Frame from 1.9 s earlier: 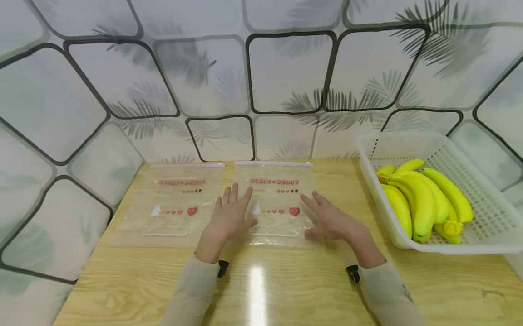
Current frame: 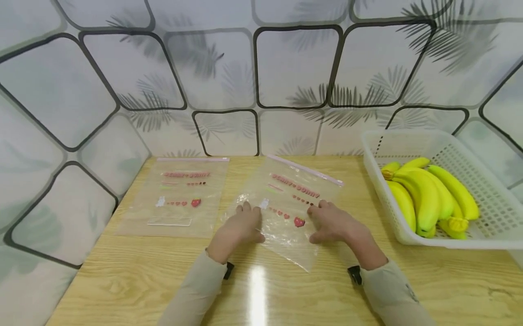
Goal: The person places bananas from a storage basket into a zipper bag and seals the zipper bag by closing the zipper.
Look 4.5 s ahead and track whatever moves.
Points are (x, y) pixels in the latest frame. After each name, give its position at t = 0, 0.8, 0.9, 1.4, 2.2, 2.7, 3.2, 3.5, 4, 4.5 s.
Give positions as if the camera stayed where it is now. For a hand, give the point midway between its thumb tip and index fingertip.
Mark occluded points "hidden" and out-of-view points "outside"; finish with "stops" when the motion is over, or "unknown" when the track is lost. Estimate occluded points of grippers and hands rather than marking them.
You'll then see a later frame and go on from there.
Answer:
clear zipper bag with pink strip: (285, 206) (287, 207) (287, 207) (288, 207) (290, 206) (287, 205) (285, 200) (281, 199) stops
left hand: (261, 227) (265, 232) (265, 233) (265, 232) (268, 233) (264, 233) (258, 225) (251, 217) (255, 222) (251, 217)

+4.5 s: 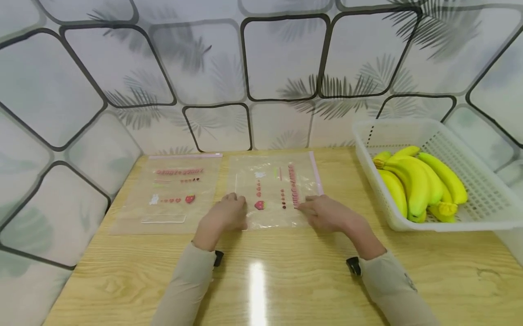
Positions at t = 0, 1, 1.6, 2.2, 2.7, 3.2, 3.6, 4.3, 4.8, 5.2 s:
clear zipper bag with pink strip: (272, 189) (272, 189) (272, 188) (271, 187) (272, 186) (272, 184) (271, 183) (265, 185) (261, 186) (261, 188)
left hand: (246, 212) (319, 197) (318, 198) (310, 196) (310, 203) (308, 191) (315, 183) (275, 172) (266, 171) (268, 173)
right hand: (303, 209) (340, 189) (339, 184) (324, 181) (315, 187) (320, 189) (322, 189) (313, 192) (311, 193) (308, 194)

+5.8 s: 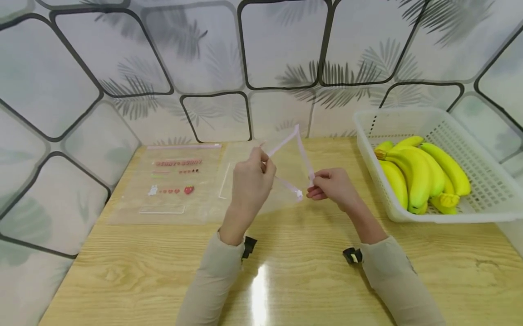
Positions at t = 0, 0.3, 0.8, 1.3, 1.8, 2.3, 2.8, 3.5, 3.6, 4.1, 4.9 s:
bunch of three bananas: (420, 170) (420, 170) (420, 170) (420, 170) (418, 170) (418, 171) (420, 165) (438, 136) (436, 132) (392, 137) (337, 162)
right hand: (311, 180) (313, 175) (310, 174) (347, 155) (413, 158) (425, 167) (428, 163) (440, 139) (439, 138) (391, 139) (337, 156)

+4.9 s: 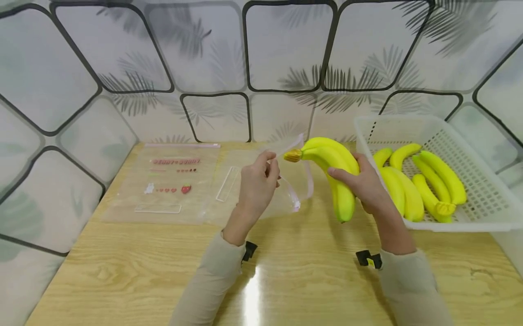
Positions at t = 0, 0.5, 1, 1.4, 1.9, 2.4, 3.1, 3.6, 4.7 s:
bunch of three bananas: (337, 167) (329, 170) (330, 173) (326, 177) (324, 175) (321, 176) (314, 171) (308, 174) (295, 170)
left hand: (276, 158) (281, 161) (284, 161) (290, 166) (292, 168) (292, 169) (292, 167) (292, 162) (285, 159)
right hand: (337, 161) (327, 165) (326, 167) (330, 165) (326, 170) (321, 169) (325, 171) (319, 169) (318, 169)

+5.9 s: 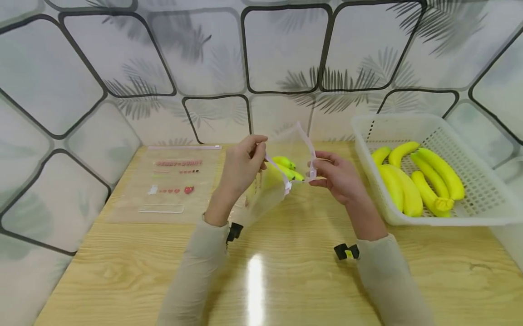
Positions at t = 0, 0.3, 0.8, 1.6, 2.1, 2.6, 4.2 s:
clear zipper bag with pink strip: (268, 181) (261, 172) (255, 157) (254, 164) (258, 174) (264, 180) (263, 181)
bunch of three bananas: (275, 172) (262, 168) (250, 166) (250, 166) (257, 174) (255, 180) (250, 181)
left hand: (266, 142) (256, 128) (228, 103) (245, 117) (263, 133) (276, 145) (272, 144)
right hand: (311, 157) (304, 146) (293, 124) (301, 137) (304, 157) (312, 169) (349, 155)

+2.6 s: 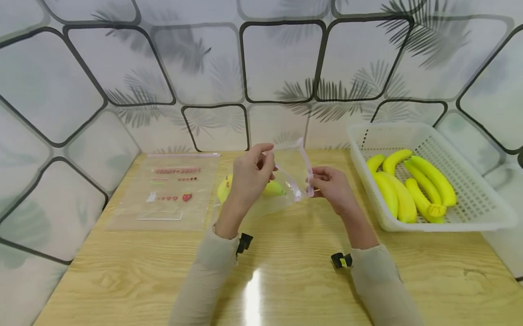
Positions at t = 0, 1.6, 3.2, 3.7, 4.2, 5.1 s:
bunch of two bananas: (429, 182) (429, 182) hidden (430, 156) (423, 129) (368, 135)
right hand: (309, 175) (344, 161) unknown

